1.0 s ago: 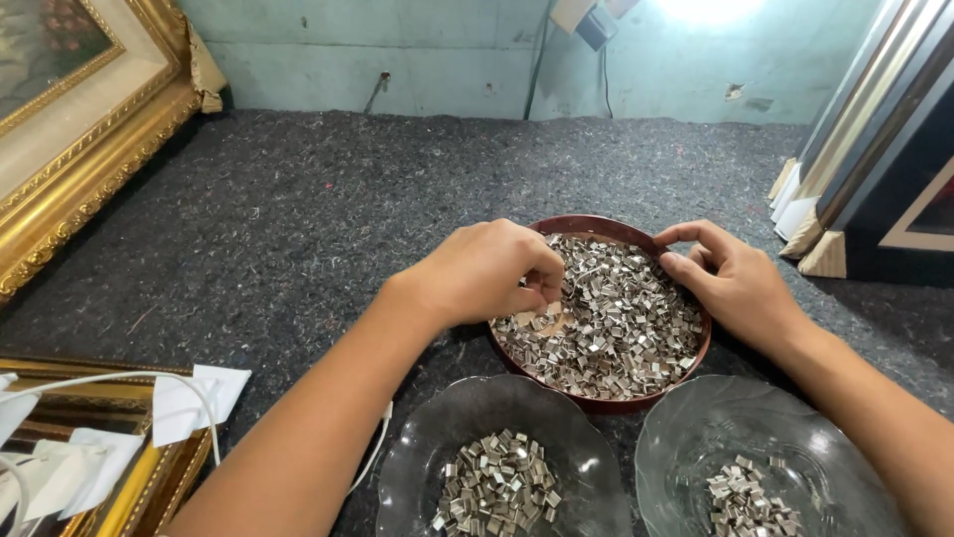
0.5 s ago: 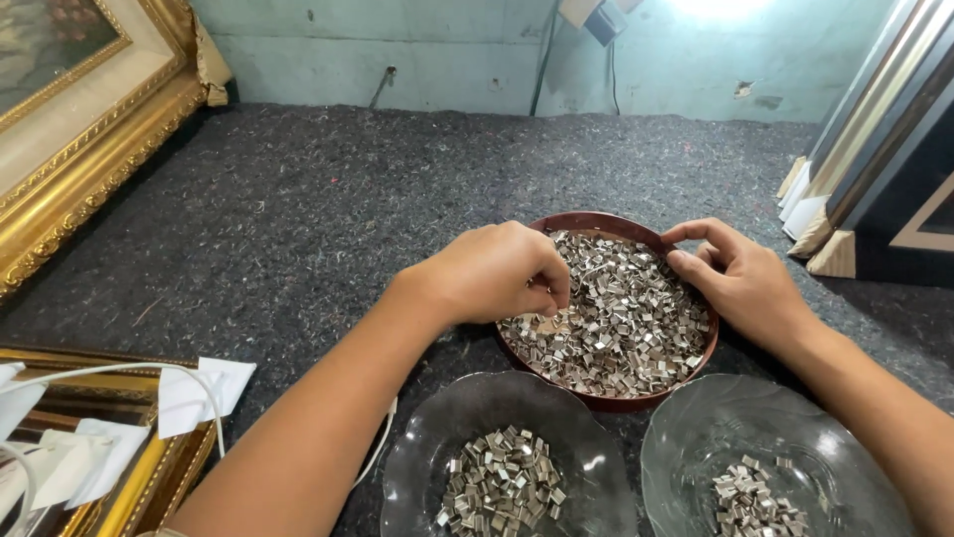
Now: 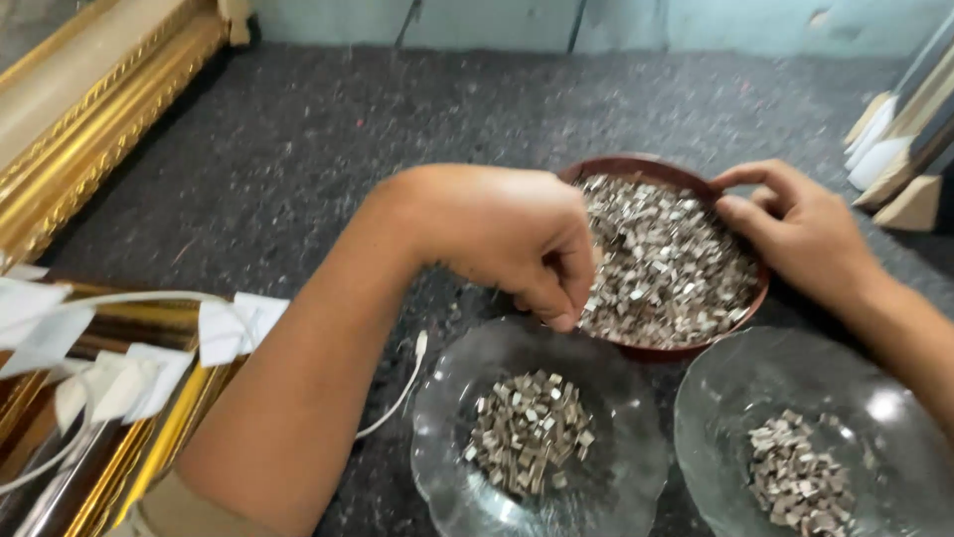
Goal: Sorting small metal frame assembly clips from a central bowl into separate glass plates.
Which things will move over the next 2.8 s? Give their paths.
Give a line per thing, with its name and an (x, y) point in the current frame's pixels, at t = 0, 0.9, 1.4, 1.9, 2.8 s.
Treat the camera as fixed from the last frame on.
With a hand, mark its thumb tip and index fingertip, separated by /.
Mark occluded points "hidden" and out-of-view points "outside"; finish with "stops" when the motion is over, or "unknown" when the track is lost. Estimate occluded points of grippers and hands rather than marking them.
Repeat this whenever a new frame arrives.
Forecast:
left hand: (563, 327)/(552, 331) (572, 244)/(572, 257) (578, 221)/(598, 234) (534, 239)/(556, 244) (541, 329)/(575, 328)

